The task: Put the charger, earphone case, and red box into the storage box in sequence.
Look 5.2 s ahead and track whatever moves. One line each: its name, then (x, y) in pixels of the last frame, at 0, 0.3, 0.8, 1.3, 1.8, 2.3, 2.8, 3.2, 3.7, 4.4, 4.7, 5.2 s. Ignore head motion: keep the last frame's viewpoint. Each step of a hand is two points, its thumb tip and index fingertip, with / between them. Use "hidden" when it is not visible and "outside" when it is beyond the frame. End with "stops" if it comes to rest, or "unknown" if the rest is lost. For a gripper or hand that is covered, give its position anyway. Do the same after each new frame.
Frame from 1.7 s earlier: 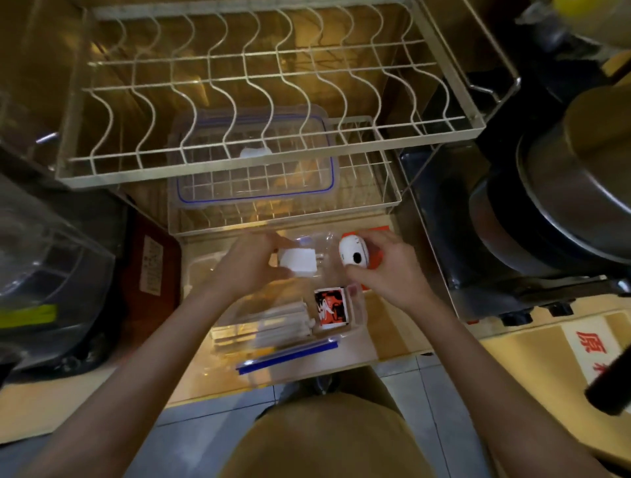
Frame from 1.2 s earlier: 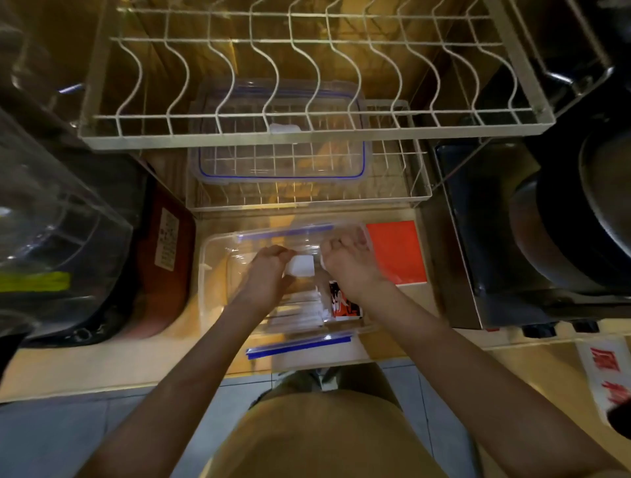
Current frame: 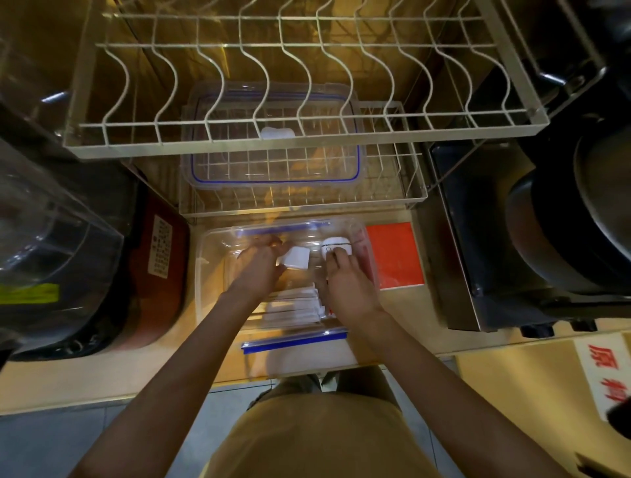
white charger: (296, 257) (297, 258) (301, 254) (313, 258) (314, 255) hidden hidden hidden hidden (311, 257) stops
red box: (394, 254) (394, 254) (394, 254) (394, 254) (394, 254) (394, 254) (400, 258) (423, 252) (323, 243) (256, 270) stops
left hand: (283, 267)/(291, 240) (282, 263)/(293, 237) (322, 259)/(268, 238) (311, 277)/(309, 241) (309, 270)/(308, 246) (387, 214)/(394, 215) (405, 237)/(397, 232) (436, 222)/(432, 203) (298, 220)/(286, 207) (238, 280)/(211, 249) (258, 295)/(239, 255) (256, 279)/(246, 263)
right hand: (330, 279)/(326, 249) (328, 284)/(323, 257) (365, 251)/(368, 235) (363, 255)/(364, 237) (365, 250)/(365, 234) (420, 287)/(416, 282) (430, 279)/(400, 277) (431, 270)/(419, 269) (344, 240)/(340, 243) (285, 271)/(278, 254) (288, 280)/(273, 255) (288, 282)/(280, 264)

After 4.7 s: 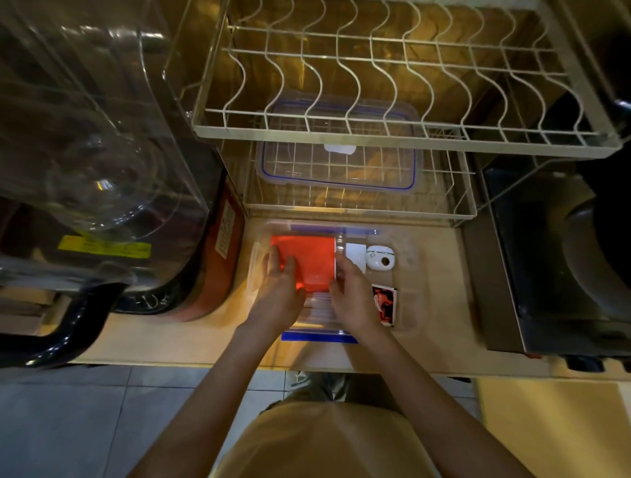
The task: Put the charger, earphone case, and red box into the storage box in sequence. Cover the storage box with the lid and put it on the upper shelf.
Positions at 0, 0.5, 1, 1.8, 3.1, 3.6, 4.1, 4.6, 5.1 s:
clear lid with blue seal: (338, 147) (338, 147) (340, 143) (359, 183) (337, 279) (333, 275) (338, 284) (339, 288) (341, 289)
left hand: (304, 287)/(290, 248) (305, 271)/(295, 256) (295, 195)/(293, 146) (297, 220)/(298, 218) (265, 241)/(257, 231) (271, 231)/(268, 239) (273, 248)/(256, 239) stops
right hand: (333, 277)/(322, 252) (334, 279)/(326, 262) (396, 198)/(402, 157) (436, 225)/(432, 209) (414, 250)/(409, 240) (405, 247)/(407, 229) (408, 257)/(409, 235) (321, 235)/(344, 231) (323, 239)/(344, 231)

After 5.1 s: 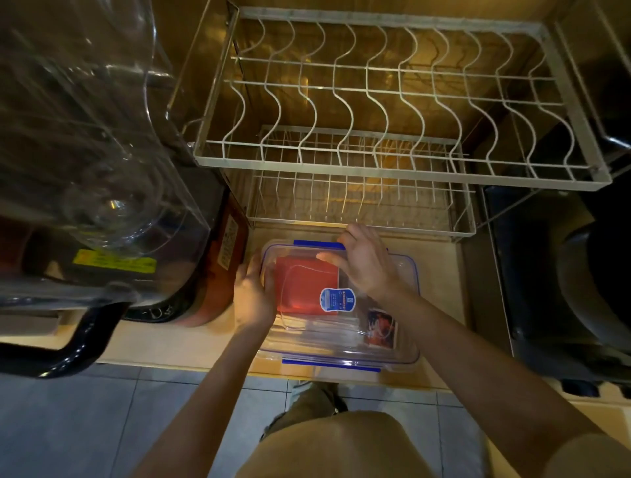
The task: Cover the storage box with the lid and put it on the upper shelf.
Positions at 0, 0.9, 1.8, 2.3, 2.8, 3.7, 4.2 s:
clear lid with blue seal: (338, 302) (338, 301) (338, 303) (336, 304) (338, 301) (471, 175) (406, 46)
clear storage box with blue latches: (337, 309) (337, 309) (337, 309) (336, 311) (336, 312) (450, 279) (396, 136)
left hand: (269, 263)/(257, 253) (276, 302)/(250, 275) (278, 301)/(251, 273) (282, 305)/(251, 273) (281, 310)/(263, 286) (259, 209)/(237, 165) (268, 39)/(194, 14)
right hand: (321, 254)/(343, 245) (337, 389)/(346, 322) (341, 370)/(336, 339) (378, 309)/(422, 277) (394, 307)/(403, 309) outside (617, 48)/(629, 39)

